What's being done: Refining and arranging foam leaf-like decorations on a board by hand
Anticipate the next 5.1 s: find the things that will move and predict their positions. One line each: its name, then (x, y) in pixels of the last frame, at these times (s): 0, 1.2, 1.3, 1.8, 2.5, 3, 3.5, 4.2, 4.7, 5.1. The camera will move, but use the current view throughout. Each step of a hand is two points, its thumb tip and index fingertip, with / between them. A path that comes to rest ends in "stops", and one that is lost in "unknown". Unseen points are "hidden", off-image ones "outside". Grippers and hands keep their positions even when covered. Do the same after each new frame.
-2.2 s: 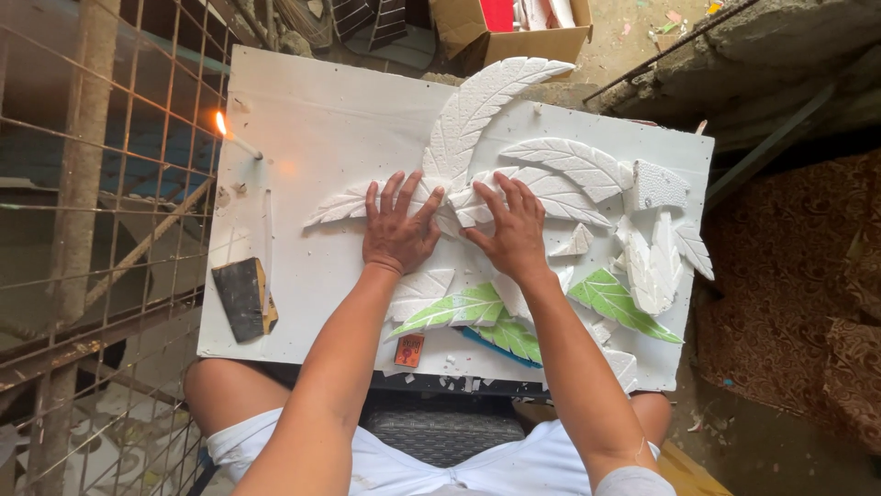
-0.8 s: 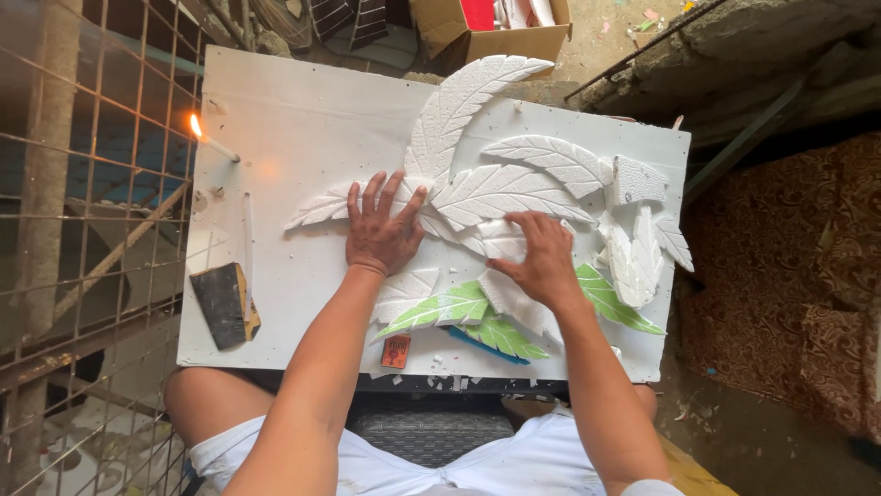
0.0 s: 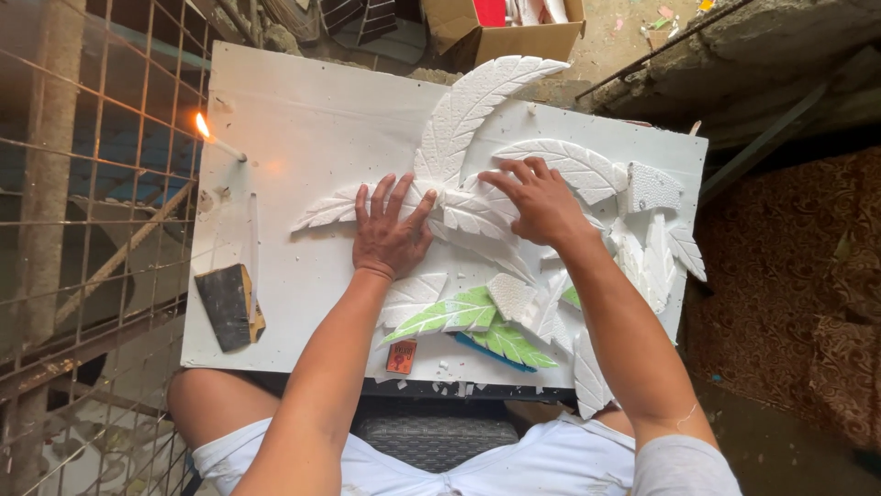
broad white foam leaf: (540, 190) (563, 167) (567, 165) (571, 149) (564, 159) stops
small white foam leaf: (475, 215) (475, 215) (475, 215) (475, 215) (496, 205) (487, 202) (488, 201) (489, 195) (487, 190) (501, 184)
right hand: (523, 226)/(485, 181) (536, 195)/(499, 170) (537, 192)/(499, 168) (567, 174)/(546, 129) (503, 221)/(496, 196) (497, 217)/(482, 196) (492, 216)/(481, 199) (496, 212)/(490, 203) (494, 214)/(488, 196) (555, 188)/(556, 150)

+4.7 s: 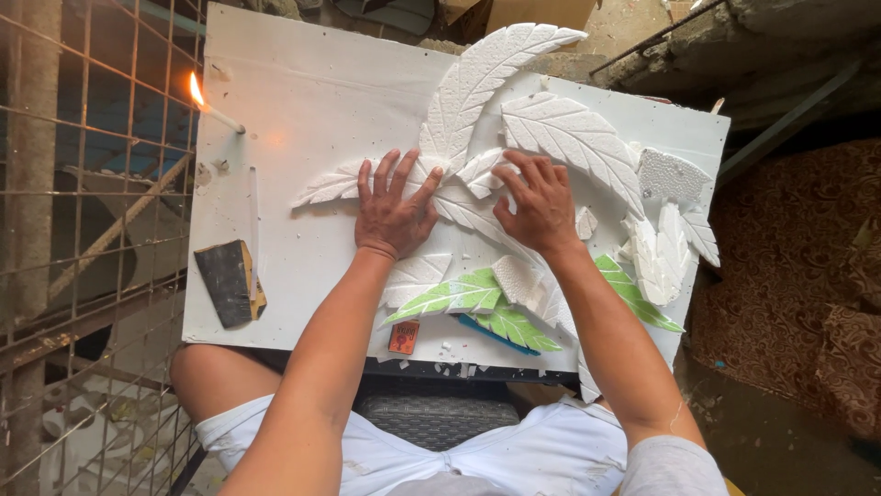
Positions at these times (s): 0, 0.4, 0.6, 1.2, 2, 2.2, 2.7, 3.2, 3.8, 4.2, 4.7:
broad white foam leaf: (578, 136) (576, 137) (585, 120) (503, 225) (508, 213) (517, 204) (521, 200) (517, 213) stops
small white foam leaf: (496, 168) (511, 161) (511, 161) (511, 161) (511, 161) (511, 161) (511, 161) (511, 161) (507, 162) (563, 160) (588, 273)
right hand: (502, 194)/(496, 174) (566, 167)/(569, 127) (574, 155)/(586, 115) (488, 255)/(510, 217) (499, 242)/(516, 201) (510, 231)/(519, 188) (512, 226)/(516, 186) (535, 169)/(525, 144) (533, 174)/(536, 157) (588, 184)/(595, 151) (616, 277)/(617, 217)

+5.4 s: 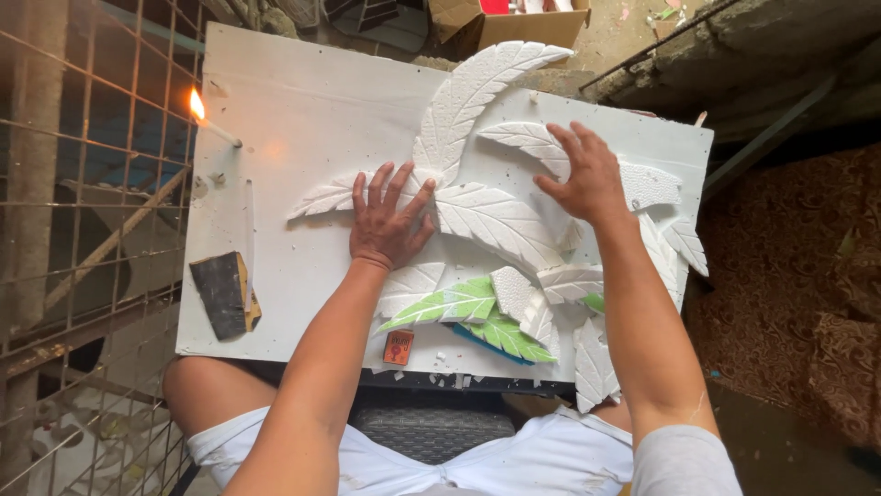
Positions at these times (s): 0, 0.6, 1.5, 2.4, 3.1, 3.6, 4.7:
broad white foam leaf: (507, 223) (507, 223) (512, 201) (514, 186) stops
narrow curved white foam leaf: (546, 143) (652, 224) (643, 211) stops
right hand: (541, 176)/(549, 126) (647, 247)/(641, 203) (509, 231)/(493, 180) (501, 217)/(500, 173) (487, 252)/(495, 247) (460, 231)/(469, 209) (478, 223)/(466, 213)

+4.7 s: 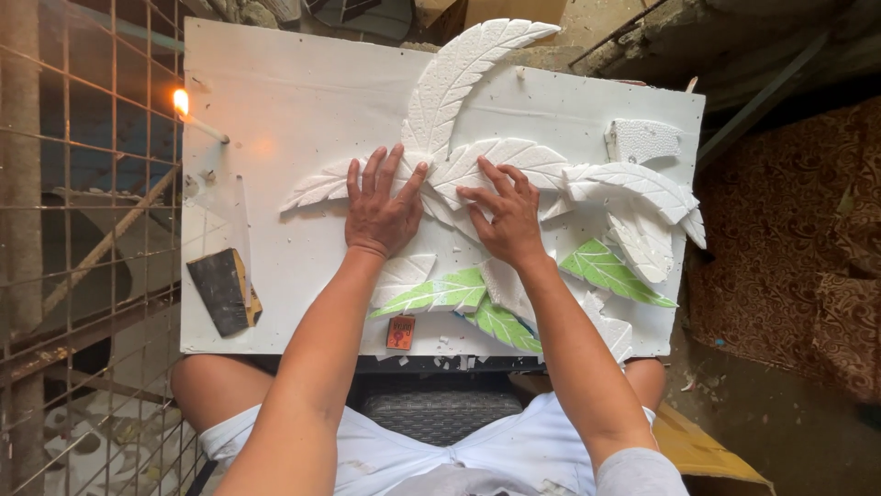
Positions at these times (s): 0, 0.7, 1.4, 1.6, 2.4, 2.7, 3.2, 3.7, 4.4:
slender white foam leaf: (339, 180) (343, 182) (345, 158) (344, 155) (343, 152) (344, 153) (342, 153) (342, 149) (335, 198)
left hand: (416, 194)/(426, 168) (416, 195)/(429, 166) (413, 188)/(431, 168) (413, 190)/(432, 171) (410, 190)/(433, 172) (409, 190)/(431, 172) (409, 190)/(430, 172) (408, 192)/(430, 175) (406, 222)/(420, 202)
right hand: (472, 204)/(459, 195) (463, 202)/(445, 165) (462, 198)/(446, 164) (462, 199)/(447, 163) (462, 200)/(443, 160) stops

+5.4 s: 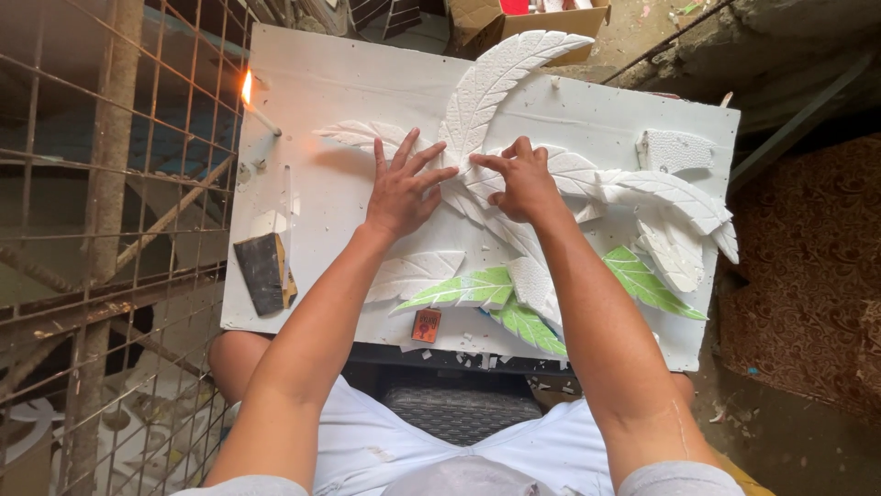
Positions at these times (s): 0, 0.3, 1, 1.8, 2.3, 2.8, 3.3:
slender white foam leaf: (377, 138) (378, 132) (354, 145) (352, 156) (351, 163) stops
left hand: (435, 188)/(457, 174) (434, 186)/(457, 175) (434, 200)/(437, 184) (432, 196)/(440, 177) (439, 195)/(451, 172) (444, 192)/(453, 173) (444, 187)/(455, 166)
right hand: (491, 200)/(476, 161) (492, 199)/(477, 161) (493, 199)/(478, 161) (493, 200)/(478, 160) (496, 198)/(491, 153) (493, 199)/(497, 147) (502, 336)/(501, 279)

